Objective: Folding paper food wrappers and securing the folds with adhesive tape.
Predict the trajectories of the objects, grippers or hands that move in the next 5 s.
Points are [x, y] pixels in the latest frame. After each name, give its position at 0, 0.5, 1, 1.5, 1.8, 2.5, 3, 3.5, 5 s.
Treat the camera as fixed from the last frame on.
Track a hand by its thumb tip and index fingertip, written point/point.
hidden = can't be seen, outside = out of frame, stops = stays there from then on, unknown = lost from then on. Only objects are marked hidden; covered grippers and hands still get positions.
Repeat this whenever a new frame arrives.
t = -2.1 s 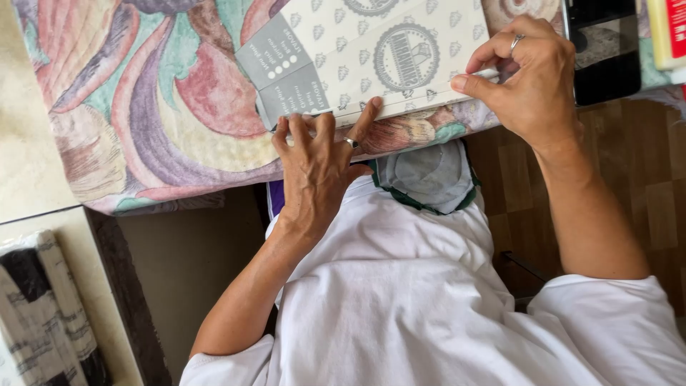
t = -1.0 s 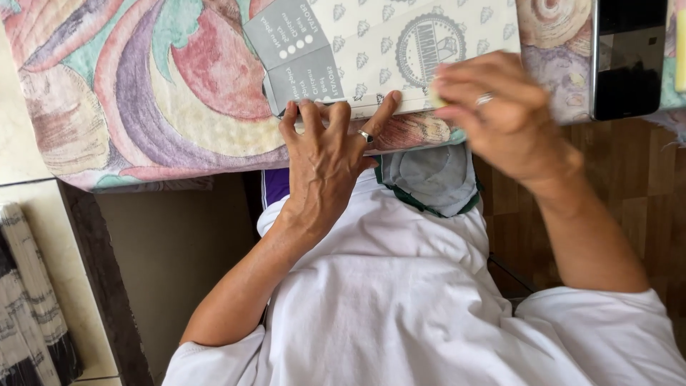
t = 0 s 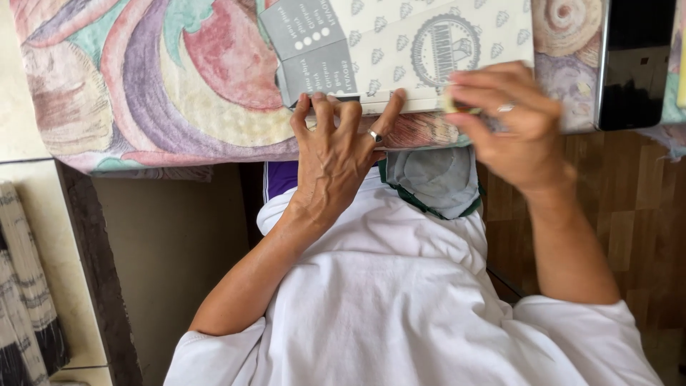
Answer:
small yellow tape roll: [459, 101] [425, 97] [353, 93] hidden hidden hidden hidden [247, 82] [231, 77]
printed shawarma paper wrapper: [402, 48] [397, 49] [399, 45] [400, 50] [404, 49] [401, 46] [400, 43] [400, 46] [393, 30]
left hand: [383, 155]/[395, 97] [386, 141]/[368, 98] [393, 150]/[367, 94] [359, 107]/[364, 107] [291, 106]/[277, 99] [388, 106]/[385, 108] [369, 103]/[368, 97] [242, 98]/[247, 68] [347, 131]/[355, 113]
right hand: [444, 110]/[453, 92] [399, 114]/[410, 79] [369, 109]/[386, 76] [403, 100]/[404, 100] [402, 101]/[406, 100] [411, 100]/[410, 101] [411, 101]/[405, 99] [398, 117]/[405, 100] [418, 69]/[427, 100]

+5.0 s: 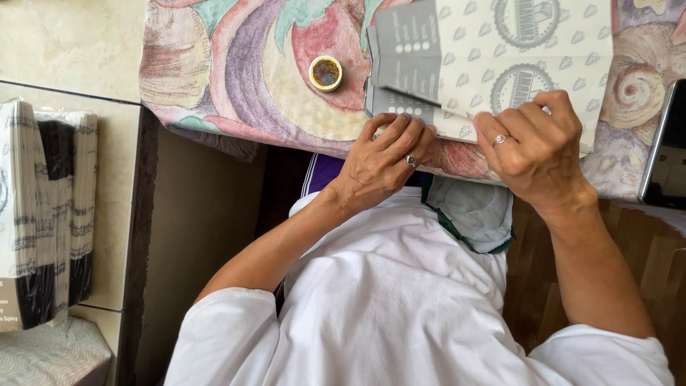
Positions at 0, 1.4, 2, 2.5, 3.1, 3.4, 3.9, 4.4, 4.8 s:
printed shawarma paper wrapper: [488, 66] [475, 74] [488, 86] [501, 88] [500, 87] [503, 87] [505, 84] [506, 84] [503, 89]
left hand: [420, 143]/[432, 128] [455, 139]/[440, 104] [408, 105]/[419, 95] [408, 87]/[404, 99] [418, 88]/[407, 94] [417, 87]/[414, 90] [416, 81]/[422, 87] [425, 85]/[428, 91] [425, 85]/[411, 104]
right hand: [496, 105]/[498, 133] [493, 42]/[501, 48] [459, 99]/[460, 104] [501, 115]/[503, 113] [549, 129]/[556, 128] [559, 121]/[566, 126] [571, 113]/[574, 135] [576, 109]/[572, 138] [563, 116]/[564, 146]

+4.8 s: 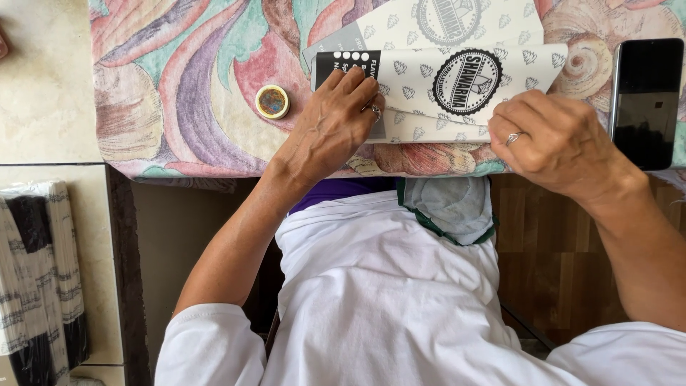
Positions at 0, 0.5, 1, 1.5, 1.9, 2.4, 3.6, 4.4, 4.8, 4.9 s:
small yellow tape roll: [272, 102] [272, 102] [272, 102] [272, 102] [272, 102] [272, 102] [326, 69] [334, 63] [538, 42] [478, 50]
printed shawarma paper wrapper: [442, 88] [442, 87] [436, 87] [439, 86] [438, 86] [439, 85] [416, 81] [438, 90] [425, 84] [423, 83]
left hand: [366, 98]/[357, 118] [375, 98]/[366, 112] [373, 102]/[382, 108] [377, 99]/[384, 103] [383, 109]/[390, 103] [387, 101]/[396, 102] [406, 155]/[422, 116] [405, 155]/[427, 109] stops
right hand: [507, 104]/[514, 132] [511, 111]/[523, 126] [511, 110]/[514, 118] [495, 105]/[501, 118] [497, 103]/[503, 121] [505, 111]/[509, 119] [319, 77]/[310, 73] [332, 71]/[320, 61] [527, 53]/[524, 40] [464, 59]/[468, 47]

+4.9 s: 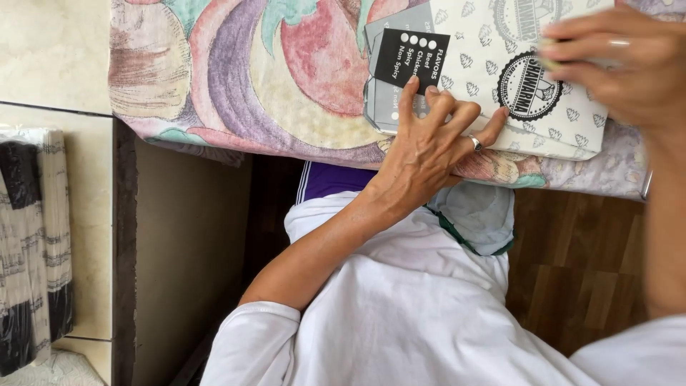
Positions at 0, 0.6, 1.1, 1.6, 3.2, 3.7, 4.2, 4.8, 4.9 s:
small yellow tape roll: [551, 57] [596, 51] [376, 47] [646, 57] [648, 60] [640, 59] [643, 59] stops
printed shawarma paper wrapper: [495, 84] [502, 83] [507, 88] [506, 85] hidden [287, 43] [282, 45] [274, 32] [273, 30]
left hand: [455, 153]/[504, 109] [466, 180]/[511, 108] [462, 175]/[504, 116] [497, 174]/[511, 107] unknown
right hand: [538, 64]/[549, 52] [576, 60]/[587, 48] [384, 51]/[376, 41] [632, 63]/[651, 38] [650, 58]/[653, 53] [644, 60]/[645, 56] unknown

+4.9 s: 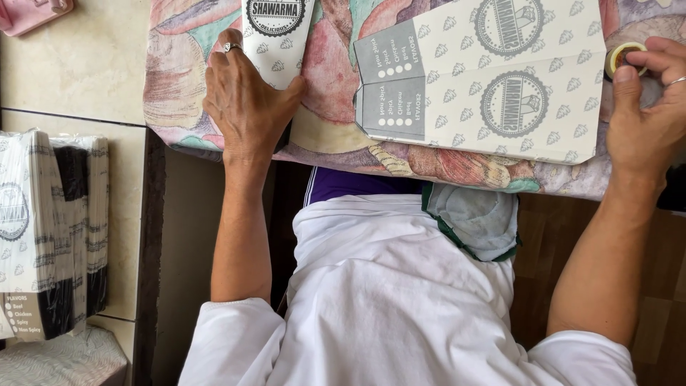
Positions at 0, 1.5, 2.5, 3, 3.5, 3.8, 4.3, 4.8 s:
left hand: [301, 79]/[236, 39] [389, 139]/[373, 106] [388, 143]/[368, 106] [397, 144]/[358, 79] [466, 65]/[425, 21] [465, 72]/[433, 20] [440, 145]/[417, 138] [438, 141]/[427, 130]
right hand: [625, 64]/[634, 57] [547, 163]/[590, 130] [467, 142]/[478, 136] [466, 146]/[481, 136] [453, 150]/[472, 127] [449, 153]/[469, 134] [454, 158]/[466, 133] [464, 147]/[470, 132]

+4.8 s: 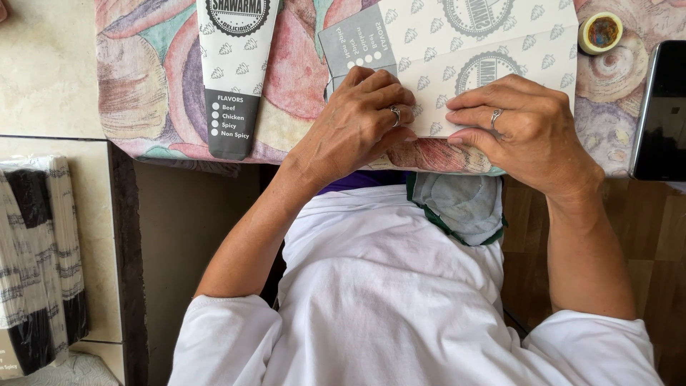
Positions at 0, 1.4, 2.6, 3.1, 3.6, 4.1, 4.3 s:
left hand: [417, 128]/[404, 117] [408, 117]/[408, 118] [352, 119]/[341, 117] [351, 111]/[343, 117] [354, 111]/[341, 117] [369, 140]/[380, 118] [393, 157]/[391, 120]
right hand: [443, 132]/[448, 116] [409, 122]/[428, 113] [398, 119]/[405, 119] [398, 114]/[405, 114] [401, 113]/[411, 112] [409, 122]/[442, 116] [436, 119]/[451, 115]

